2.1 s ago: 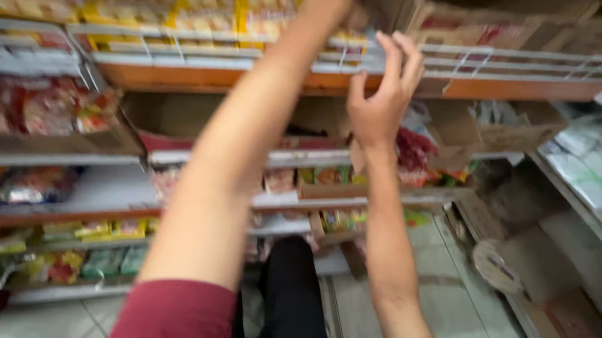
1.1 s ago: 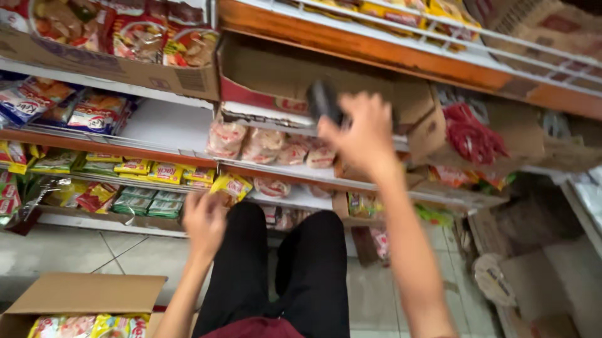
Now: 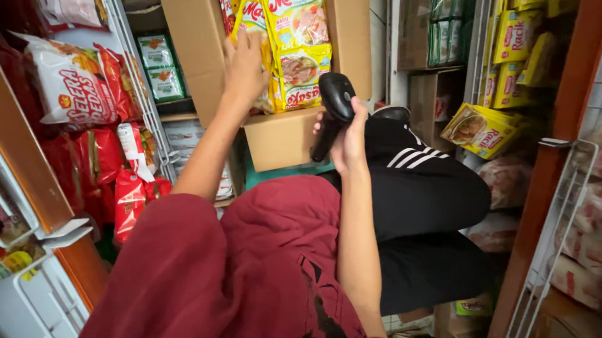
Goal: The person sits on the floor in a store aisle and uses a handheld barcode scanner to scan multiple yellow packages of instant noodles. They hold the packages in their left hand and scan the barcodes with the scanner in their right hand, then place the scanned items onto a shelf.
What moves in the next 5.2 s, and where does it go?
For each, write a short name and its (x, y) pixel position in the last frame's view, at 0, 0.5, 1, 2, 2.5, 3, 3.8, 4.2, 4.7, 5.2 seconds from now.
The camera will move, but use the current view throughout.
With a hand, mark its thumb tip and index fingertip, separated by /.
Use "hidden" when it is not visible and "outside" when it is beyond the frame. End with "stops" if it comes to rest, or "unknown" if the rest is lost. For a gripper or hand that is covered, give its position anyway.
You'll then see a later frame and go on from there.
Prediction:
black handheld barcode scanner: (334, 108) (340, 149) (389, 161) (526, 236) (444, 233) (429, 228) (521, 231) (484, 241) (469, 238) (470, 234)
strip of yellow sachets: hidden (263, 114) (362, 145) (462, 201) (394, 231) (392, 238) (433, 228) (419, 220) (419, 219) (413, 221)
left hand: (263, 74)/(260, 33) (260, 107)/(266, 97) (356, 188)/(374, 166) (454, 188)/(465, 183) (402, 208)/(405, 205) (394, 235)/(399, 216) (435, 228)/(444, 209) (416, 220)/(449, 188) (417, 225)/(448, 183) (415, 228)/(448, 185)
right hand: (360, 96)/(324, 100) (367, 134)/(327, 138) (404, 156)/(372, 139) (471, 228)/(487, 217) (422, 242)/(430, 233) (411, 240)/(423, 229) (489, 235)/(484, 228) (510, 253)/(472, 246) (478, 249)/(476, 258) (475, 245)/(473, 246)

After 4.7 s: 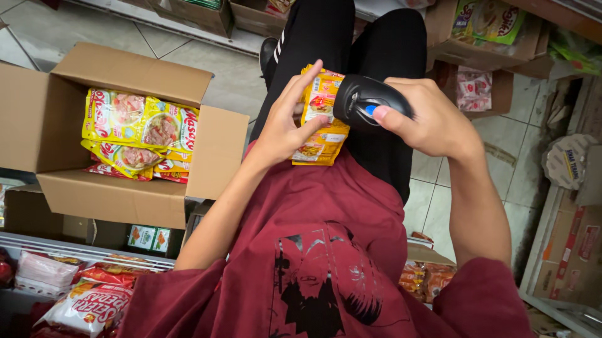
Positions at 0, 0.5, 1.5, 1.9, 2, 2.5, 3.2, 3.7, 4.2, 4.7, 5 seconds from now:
black handheld barcode scanner: (369, 103) (364, 102) (386, 79) (374, 107) (372, 107) (373, 107) (429, 75) (399, 61) (377, 86) (370, 93) (368, 91)
strip of yellow sachets: (322, 117) (319, 123) (327, 99) (325, 92) (325, 94) (326, 93) (336, 94) (331, 88) (328, 92) stops
left hand: (326, 122)/(320, 62) (326, 125)/(321, 64) (328, 118)/(315, 53) (326, 112)/(302, 44) (329, 111)/(302, 44) (331, 113)/(308, 42) (334, 117)/(288, 11) (326, 72)/(299, 15) (323, 75)/(333, 56) (327, 87)/(328, 43) (324, 93)/(321, 36)
right hand: (376, 113)/(387, 113) (368, 116)/(376, 107) (404, 77)/(388, 86) (381, 127)/(388, 115) (379, 127)/(386, 114) (380, 126)/(388, 114) (492, 48)/(400, 62) (443, 30)/(375, 38) (381, 100)/(389, 91) (373, 110)/(387, 95) (370, 112)/(385, 96)

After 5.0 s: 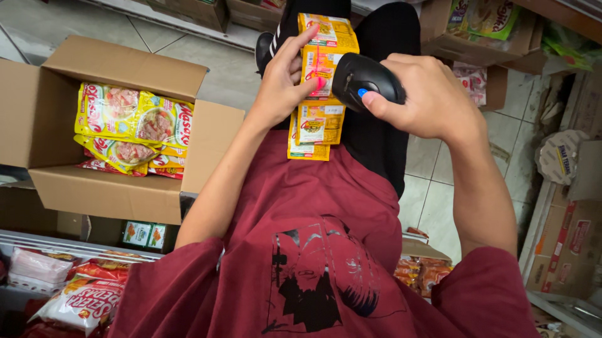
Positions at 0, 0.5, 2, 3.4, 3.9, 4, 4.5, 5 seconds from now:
black handheld barcode scanner: (366, 82) (361, 81) (367, 87) (386, 80) (374, 87) (372, 87) (373, 84) (408, 55)
strip of yellow sachets: (322, 81) (319, 81) (329, 69) (330, 76) (327, 74) (327, 70) (333, 58) (342, 70)
left hand: (321, 85)/(318, 27) (327, 83)/(316, 21) (329, 87)/(327, 18) (334, 82)/(336, 39) (328, 83)/(329, 26) (327, 83)/(329, 27) (326, 69)/(314, 11) (335, 84)/(333, 15)
right hand: (368, 102)/(383, 87) (367, 97)/(373, 79) (370, 105)/(382, 89) (396, 91)/(398, 90) (377, 109)/(386, 92) (375, 110)/(384, 93) (384, 100)/(381, 87) (444, 41)/(393, 54)

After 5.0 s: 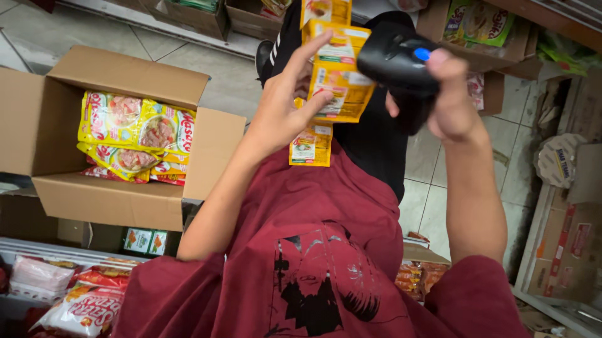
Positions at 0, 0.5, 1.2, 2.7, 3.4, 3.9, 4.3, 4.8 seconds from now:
black handheld barcode scanner: (399, 68) (372, 101) (366, 98) (371, 92) (361, 107) (380, 77) (371, 100) (368, 97)
strip of yellow sachets: (335, 83) (328, 82) (328, 68) (323, 80) (329, 70) (322, 87) (320, 87) (325, 76)
left hand: (329, 96)/(325, 31) (321, 93)/(328, 50) (322, 89)/(319, 36) (320, 91)/(314, 33) (313, 100)/(296, 20) (323, 90)/(327, 52) (321, 91)/(322, 39) (322, 89)/(309, 26)
right hand: (433, 56)/(385, 67) (372, 122)/(382, 104) (369, 119)/(373, 98) (373, 112)/(383, 96) (374, 115)/(357, 102) (398, 77)/(382, 91) (375, 119)/(381, 103) (376, 109)/(378, 98)

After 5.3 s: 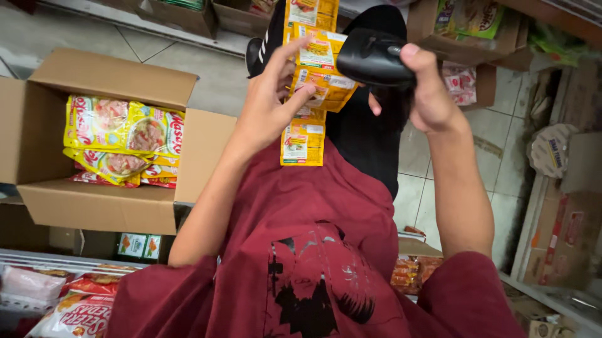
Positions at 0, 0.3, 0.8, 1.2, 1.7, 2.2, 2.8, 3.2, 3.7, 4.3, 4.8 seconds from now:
black handheld barcode scanner: (378, 62) (371, 81) (362, 92) (359, 96) (364, 85) (362, 75) (357, 89) (356, 93) (353, 97) (353, 94) (370, 64)
strip of yellow sachets: (318, 77) (313, 78) (314, 80) (312, 79) (317, 73) (317, 67) (317, 65) (315, 66) (314, 68) (318, 65) (316, 62)
left hand: (314, 84)/(307, 38) (313, 77)/(315, 32) (312, 85)/(309, 26) (314, 87)/(311, 28) (313, 97)/(286, 7) (313, 79)/(319, 53) (313, 84)/(319, 47) (313, 86)/(315, 41) (312, 89)/(314, 43) (311, 89)/(300, 22) (310, 89)/(313, 55)
right hand: (410, 45)/(364, 63) (379, 90)/(381, 90) (365, 114)/(374, 94) (364, 117)/(373, 97) (383, 74)/(356, 92) (372, 76)/(367, 86) (356, 107)/(367, 96) (356, 110)/(367, 97) (356, 116)/(365, 99) (367, 95)/(349, 93) (393, 62)/(365, 89)

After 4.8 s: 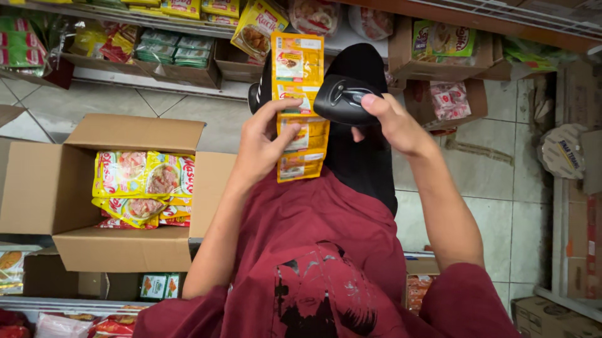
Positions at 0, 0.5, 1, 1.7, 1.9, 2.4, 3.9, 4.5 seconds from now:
black handheld barcode scanner: (348, 101) (341, 134) (336, 132) (339, 131) (352, 103) (343, 122) (339, 134) (389, 81)
strip of yellow sachets: (301, 105) (301, 103) (303, 103) (300, 99) (300, 102) (298, 96) (302, 95) (310, 90)
left hand: (299, 128)/(298, 100) (303, 129)/(287, 77) (303, 133)/(292, 79) (298, 131)/(273, 67) (302, 138)/(275, 73) (302, 131)/(299, 94) (302, 129)/(293, 80) (288, 101)/(298, 58)
right hand: (366, 99)/(348, 123) (344, 150)/(354, 135) (339, 152)/(350, 131) (350, 126)/(336, 129) (374, 95)/(343, 112) (349, 138)/(353, 129) (346, 144)/(343, 130) (436, 49)/(359, 65)

